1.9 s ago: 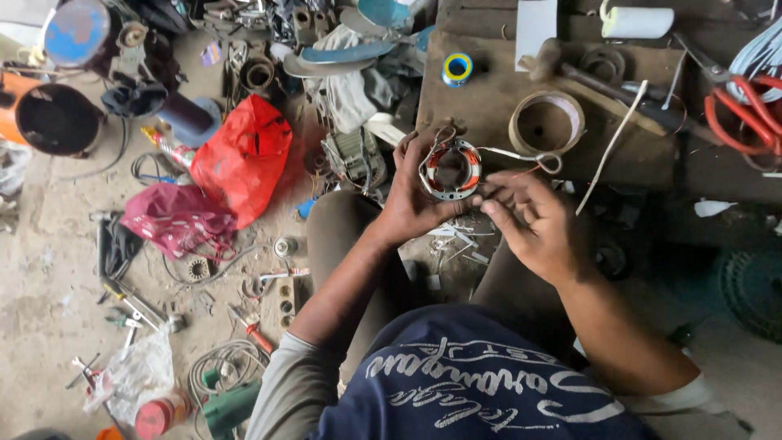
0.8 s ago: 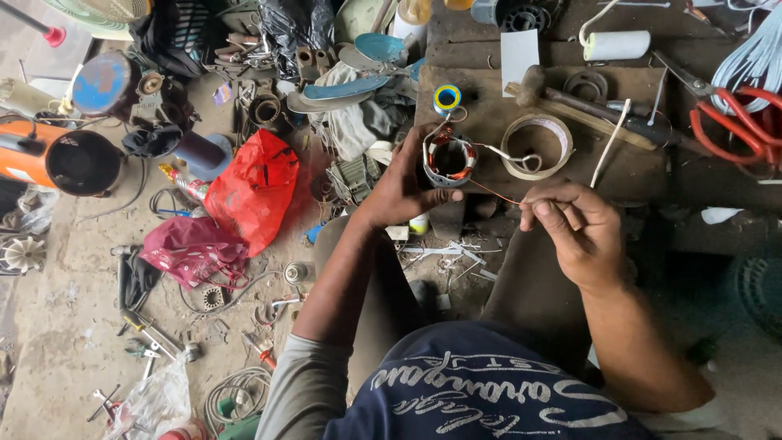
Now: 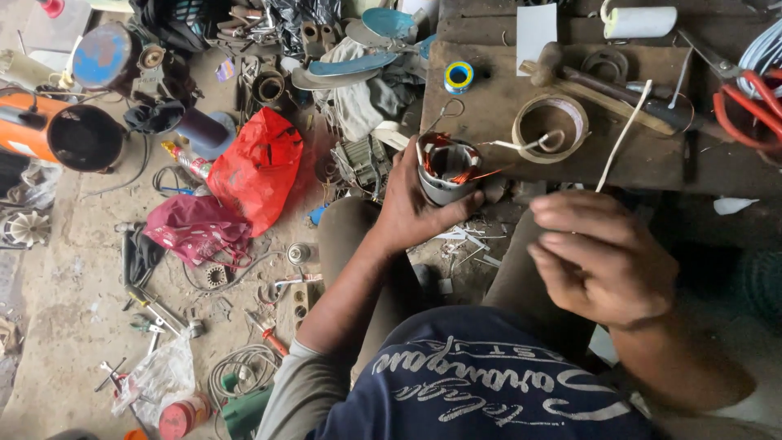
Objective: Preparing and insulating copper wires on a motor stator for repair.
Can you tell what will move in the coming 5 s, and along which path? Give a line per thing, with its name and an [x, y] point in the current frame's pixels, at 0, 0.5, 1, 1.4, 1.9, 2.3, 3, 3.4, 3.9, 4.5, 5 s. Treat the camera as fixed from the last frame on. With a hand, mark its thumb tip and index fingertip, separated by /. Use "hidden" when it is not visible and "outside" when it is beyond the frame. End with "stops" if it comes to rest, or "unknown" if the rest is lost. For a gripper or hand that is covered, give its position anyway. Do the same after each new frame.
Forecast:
motor stator with copper windings: [448, 167] [439, 229] [450, 249] [452, 271] [454, 276] [458, 279] [438, 254] [428, 253] [425, 256] stops
left hand: [476, 205]/[455, 155] [450, 256]/[449, 218] [455, 274]/[460, 249] [439, 250]/[453, 280] [441, 256]/[455, 288] [455, 289]/[470, 266] [453, 286]/[428, 227] [443, 280]/[413, 230] [444, 284]/[418, 228] stops
right hand: [527, 238]/[544, 232] [465, 234]/[453, 228] [476, 241]/[461, 237] [479, 246]/[462, 242] [478, 253]/[469, 248] [489, 269]/[480, 265] [544, 247]/[538, 240] [480, 271]/[476, 267] [471, 262]/[454, 257] [463, 273]/[452, 266] [475, 254]/[466, 249]

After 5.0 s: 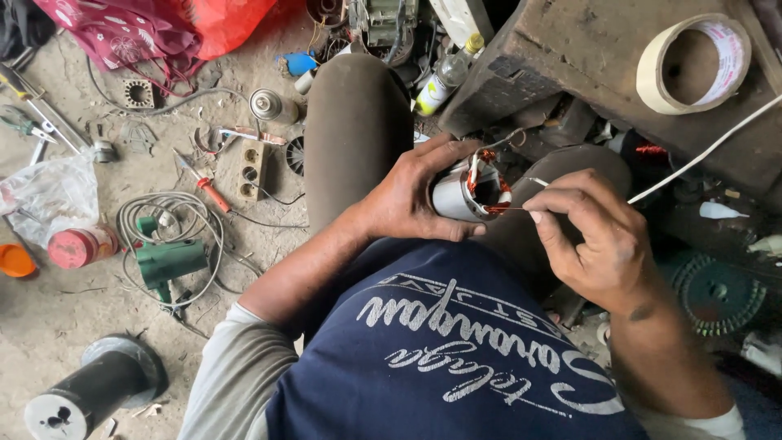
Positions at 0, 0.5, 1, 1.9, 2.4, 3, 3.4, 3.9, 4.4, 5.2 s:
motor stator with copper windings: [469, 191] [470, 193] [470, 194] [466, 207] [470, 221] [467, 226] [466, 189] [448, 172] [446, 177] [448, 183]
left hand: [476, 231]/[482, 153] [474, 233]/[484, 151] [480, 232]/[484, 151] [471, 194]/[475, 186] [473, 203]/[469, 216] [466, 197]/[468, 222] [454, 167]/[462, 194] [469, 199]/[440, 150] [467, 216]/[451, 139] [470, 210]/[463, 148]
right hand: [537, 212]/[534, 203] [529, 214]/[526, 204] [509, 213]/[502, 210] [518, 204]/[515, 201] [518, 222]/[514, 209] [509, 226]/[503, 216] [497, 188]/[500, 170] [482, 198]/[486, 206] [484, 226]/[487, 233] [524, 230]/[518, 247]

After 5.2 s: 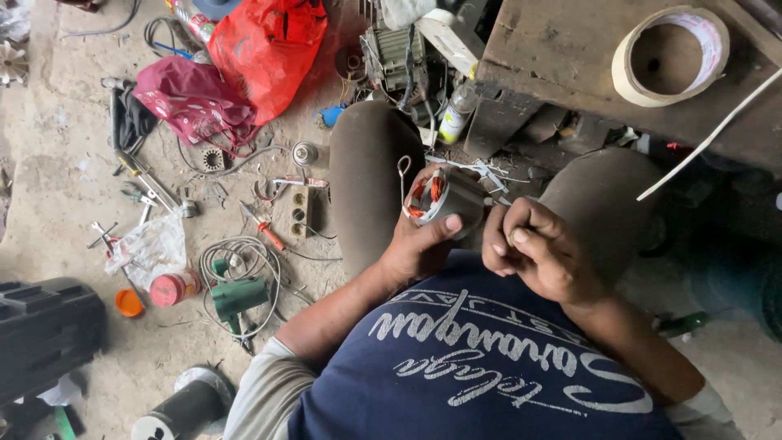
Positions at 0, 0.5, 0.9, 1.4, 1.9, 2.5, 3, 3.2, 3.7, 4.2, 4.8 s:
motor stator with copper windings: [442, 199] [422, 190] [422, 206] [421, 210] [465, 203] [479, 201] [496, 244] [495, 250] [491, 246] [488, 250] [485, 251]
left hand: [463, 221]/[454, 165] [406, 194]/[427, 166] [414, 216]/[438, 174] [439, 255]/[431, 180] [481, 243]/[449, 178] [504, 241]/[457, 183] [443, 223]/[499, 204] [489, 255]/[497, 227] [494, 252]/[499, 227] [486, 255]/[492, 233] [468, 266]/[475, 242]
right hand: [517, 232]/[515, 249] [597, 243]/[589, 255] [652, 233]/[642, 242] [488, 239]/[479, 217] [523, 210]/[511, 208] [537, 200]/[522, 201] [535, 234]/[528, 230] [533, 240]/[531, 237] [528, 240]/[523, 238] [522, 240]/[520, 242] [578, 246]/[579, 243]

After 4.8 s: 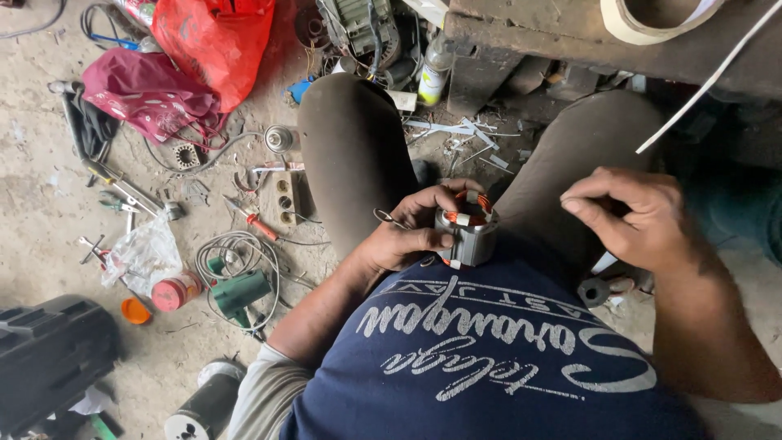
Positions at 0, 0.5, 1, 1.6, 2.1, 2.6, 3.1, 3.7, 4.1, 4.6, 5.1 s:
motor stator with copper windings: [466, 230] [470, 198] [465, 123] [520, 98] [515, 63] [501, 64] [409, 76] [418, 100] [403, 111] [401, 114] [392, 114]
left hand: [450, 249]/[454, 223] [472, 239]/[464, 222] [468, 183]/[454, 163] [490, 160]/[474, 56] [404, 123]/[373, 73] [508, 104]/[497, 85] [376, 63]/[409, 38] [370, 75]/[425, 83] [364, 89]/[403, 67] [372, 99]/[399, 78] [357, 101]/[383, 81]
right hand: [565, 207]/[565, 205] [522, 223]/[516, 208] [776, 67]/outside [496, 161]/[543, 60] [485, 128]/[533, 31] [490, 114]/[540, 29] [519, 113]/[522, 71] [455, 139]/[458, 119] [522, 110]/[523, 109] [476, 138]/[466, 116] [504, 134]/[508, 114]

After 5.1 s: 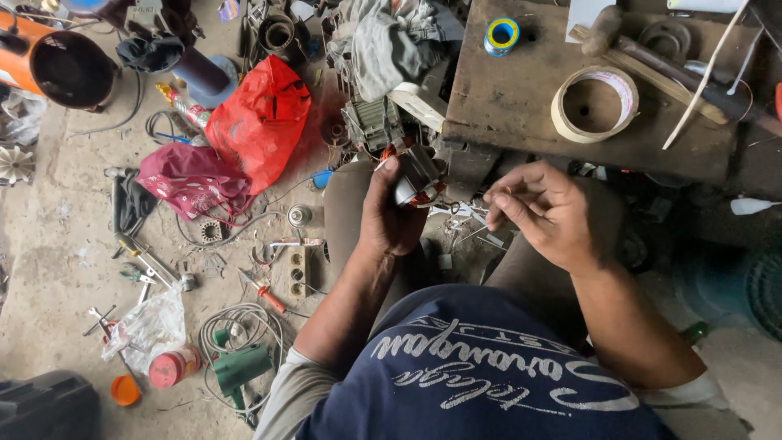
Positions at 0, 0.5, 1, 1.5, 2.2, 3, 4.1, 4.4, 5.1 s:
motor stator with copper windings: [415, 176] [408, 178] [390, 176] [381, 178] [373, 181] [381, 190] [415, 188] [416, 192] [421, 204]
left hand: [391, 164]/[410, 153] [385, 169]/[412, 152] [372, 174]/[384, 151] [359, 171]/[374, 147] [361, 186]/[365, 149] [350, 187]/[371, 149] [423, 212]/[404, 146] [423, 213]/[397, 148] [408, 217]/[423, 169]
right hand: [501, 195]/[503, 181] [497, 190]/[490, 178] [496, 229]/[482, 210] [510, 215]/[516, 197] [662, 184]/[670, 181] [500, 239]/[493, 239] [455, 219]/[449, 223] [458, 218]/[457, 217] [452, 230]/[453, 235]

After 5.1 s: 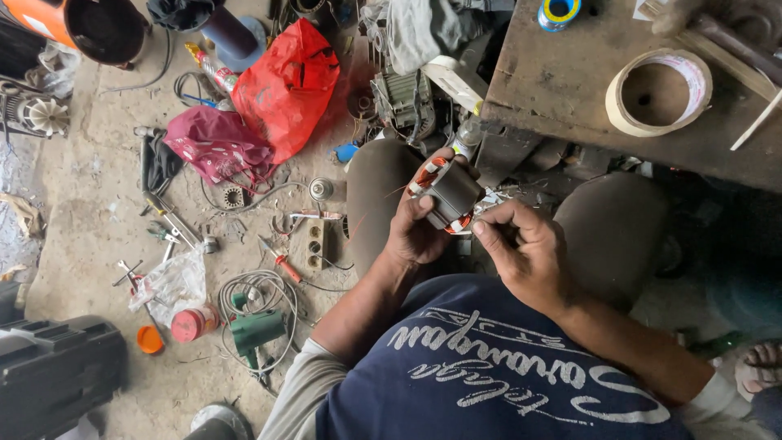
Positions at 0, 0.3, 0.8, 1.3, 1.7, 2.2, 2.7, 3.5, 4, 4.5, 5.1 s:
motor stator with copper windings: [446, 192] [445, 195] [430, 183] [407, 168] [414, 168] [414, 165] [413, 171] [416, 175] [424, 190] [435, 204] [436, 219]
left hand: [431, 206]/[450, 154] [432, 209]/[449, 156] [395, 173]/[424, 142] [375, 156]/[409, 133] [379, 155]/[420, 141] [385, 157]/[424, 145] [381, 178]/[420, 140] [383, 183]/[428, 153] [416, 215]/[427, 150] [457, 248]/[444, 173] [466, 252]/[448, 186]
right hand: [477, 223]/[478, 228] [476, 222]/[478, 230] [486, 250]/[487, 254] [567, 240]/[574, 227] [526, 189]/[516, 162] [542, 163]/[524, 153] [475, 232]/[461, 228] [475, 235]/[467, 226] [466, 228]/[460, 232] [475, 230]/[475, 229] [493, 222]/[491, 222]

